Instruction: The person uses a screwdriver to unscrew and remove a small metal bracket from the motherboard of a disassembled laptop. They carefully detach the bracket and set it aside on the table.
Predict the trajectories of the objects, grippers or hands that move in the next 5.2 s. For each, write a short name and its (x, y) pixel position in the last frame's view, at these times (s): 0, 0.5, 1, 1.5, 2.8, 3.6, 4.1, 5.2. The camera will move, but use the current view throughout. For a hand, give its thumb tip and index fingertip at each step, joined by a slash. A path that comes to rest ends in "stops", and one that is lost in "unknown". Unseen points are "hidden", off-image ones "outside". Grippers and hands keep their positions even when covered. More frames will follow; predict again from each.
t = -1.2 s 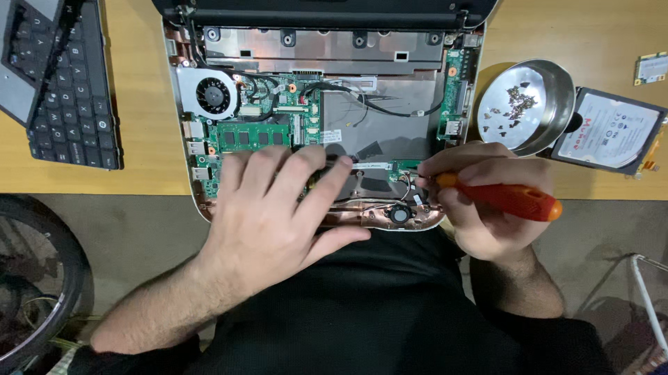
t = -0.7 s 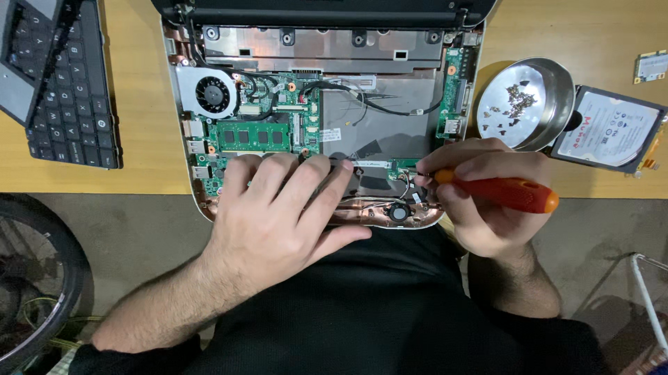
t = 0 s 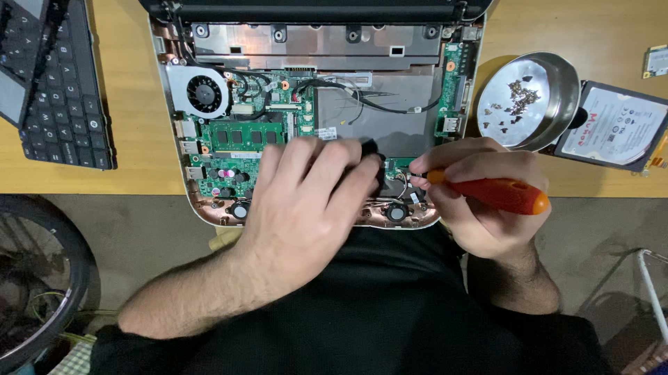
red and orange screwdriver: (488, 192) (489, 192) (490, 193) (489, 193) (488, 191) (488, 192) (519, 178) (553, 143)
left hand: (371, 177)/(368, 160) (365, 156)/(372, 158) (371, 162)/(369, 158) (361, 177)/(371, 164) (367, 156)/(367, 153) (372, 155)/(376, 149) (320, 217)/(313, 212) (188, 225)/(187, 196)
right hand: (430, 185)/(451, 171) (427, 190)/(449, 174) (426, 189)/(449, 174) (427, 185)/(449, 173) (427, 184)/(450, 171) (428, 184)/(451, 170) (463, 179)/(488, 163) (514, 178)/(548, 146)

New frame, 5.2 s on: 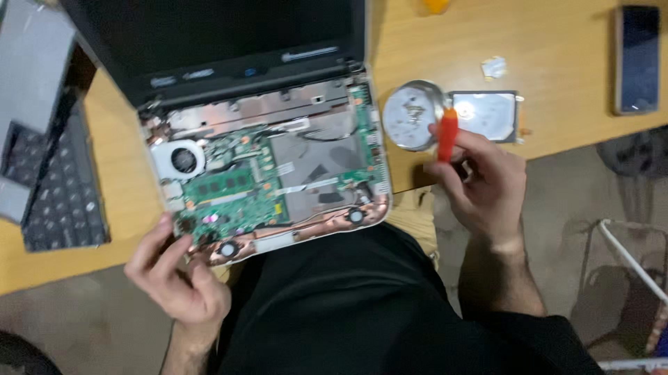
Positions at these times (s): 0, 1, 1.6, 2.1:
red and orange screwdriver: (448, 131) (436, 55) stops
grey laptop cover panel: (31, 89) (31, 89) (31, 89) (71, 101)
left hand: (189, 261)/(185, 237) (180, 241)/(185, 227) (40, 206)/(14, 196) (84, 204)/(55, 209)
right hand: (431, 160)/(442, 132) (368, 221)/(371, 205) (346, 220)/(355, 222) (376, 200)/(393, 211)

